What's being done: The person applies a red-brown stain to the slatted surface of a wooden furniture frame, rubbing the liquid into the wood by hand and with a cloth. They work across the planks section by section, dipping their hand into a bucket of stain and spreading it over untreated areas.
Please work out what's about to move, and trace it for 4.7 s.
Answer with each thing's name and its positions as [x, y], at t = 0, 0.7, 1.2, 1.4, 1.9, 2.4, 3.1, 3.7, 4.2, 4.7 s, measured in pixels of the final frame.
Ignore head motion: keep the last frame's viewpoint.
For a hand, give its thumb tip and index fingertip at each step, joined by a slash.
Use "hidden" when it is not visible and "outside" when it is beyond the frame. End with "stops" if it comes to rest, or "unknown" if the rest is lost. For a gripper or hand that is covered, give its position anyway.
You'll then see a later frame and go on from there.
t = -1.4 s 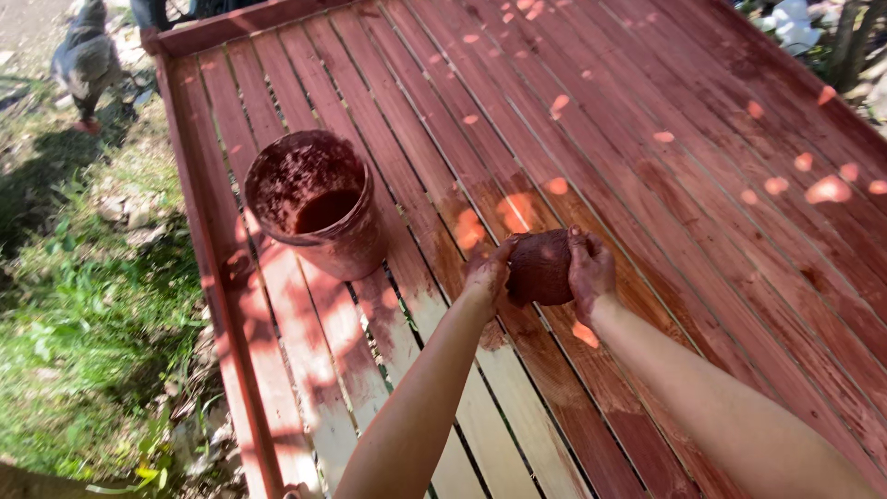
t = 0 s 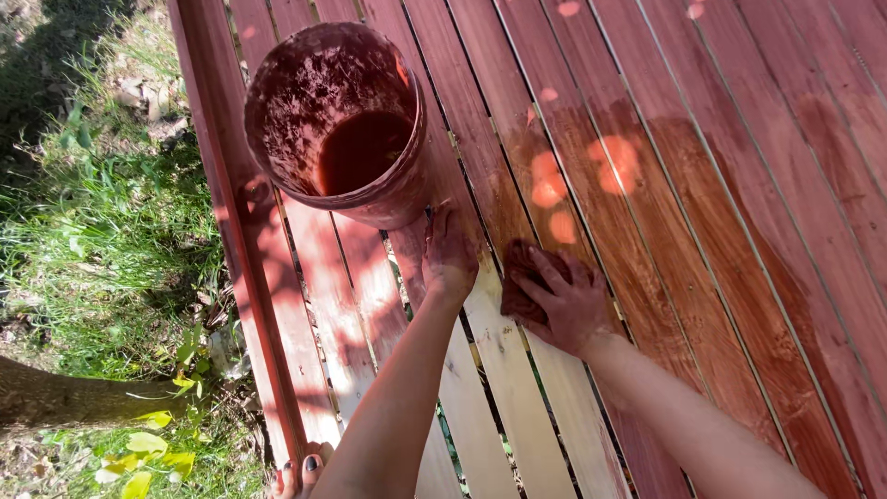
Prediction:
stain-soaked red-brown cloth: [534, 283] [486, 154] [495, 181] [469, 98] [514, 236] [531, 180] [581, 272] [550, 246] outside [589, 368]
left hand: [465, 238]/[456, 206] [473, 268]/[457, 229] [474, 258]/[457, 215] [477, 256]/[457, 216] [476, 251]/[460, 214] [475, 241]/[467, 211] [471, 232]/[462, 203] [512, 246]/[518, 216] [565, 333]/[619, 278] [594, 318]/[631, 300]
right hand: [515, 321]/[514, 277] [475, 189]/[461, 155] [495, 208]/[478, 186] [448, 124]/[440, 99] [525, 267]/[506, 242] [524, 202]/[520, 173] [565, 301]/[572, 266] [529, 254]/[547, 228] outside [563, 387]/[581, 364]

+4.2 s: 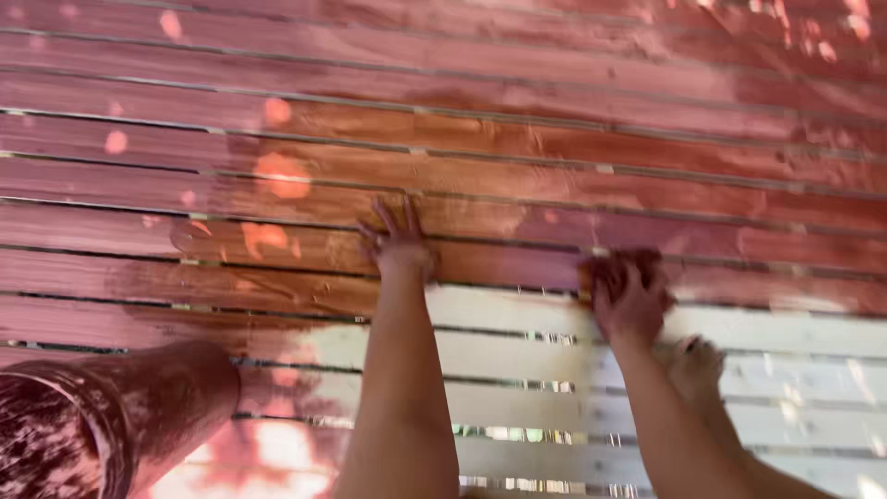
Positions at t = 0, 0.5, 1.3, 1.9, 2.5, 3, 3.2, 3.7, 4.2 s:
stain-soaked red-brown cloth: [619, 277] [465, 264] [623, 280] [780, 289] [884, 304] outside [783, 312] outside [774, 320]
left hand: [429, 270]/[403, 204] [429, 238]/[431, 199] [606, 233]/[626, 202] [700, 295]/[701, 259] [738, 311]/[738, 275] [727, 310]/[727, 275] [725, 309]/[729, 273] [729, 303]/[725, 269] [725, 297]/[721, 268]
right hand: [598, 273]/[625, 250] [472, 293]/[461, 269] [598, 302]/[622, 271] [752, 298]/[777, 276] [846, 306]/[882, 292] [856, 293]/outside [754, 322]/[786, 304] [882, 334]/outside [744, 328]/[777, 314]

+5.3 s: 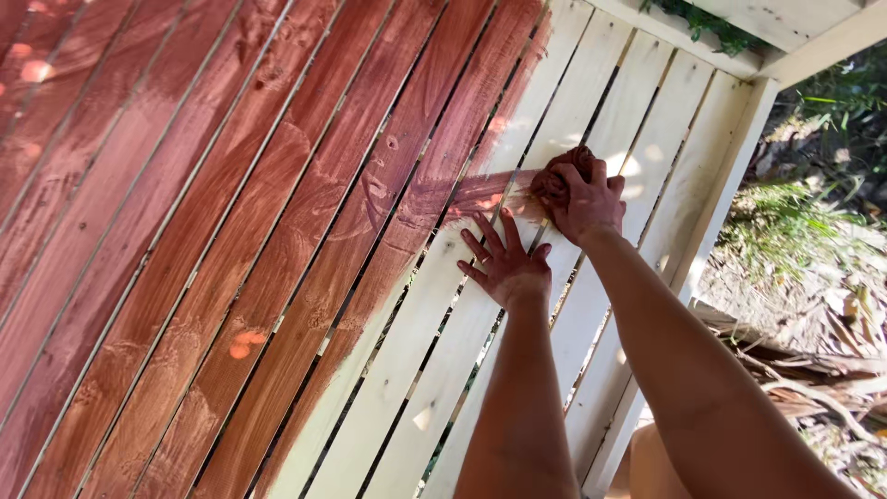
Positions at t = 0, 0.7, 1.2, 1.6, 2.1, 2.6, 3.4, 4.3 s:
stain-soaked red-brown cloth: [565, 182] [560, 144] [552, 155] [559, 150] [457, 338] [405, 463] outside [412, 494]
left hand: [544, 242]/[497, 210] [519, 246]/[489, 216] [511, 242]/[480, 209] [517, 252]/[483, 222] [425, 423]/[383, 414] outside outside outside
right hand: [545, 207]/[553, 170] [552, 173]/[548, 135] [548, 192]/[540, 155] [551, 185]/[542, 147] [456, 371]/[445, 336] [433, 488]/[394, 470] outside outside

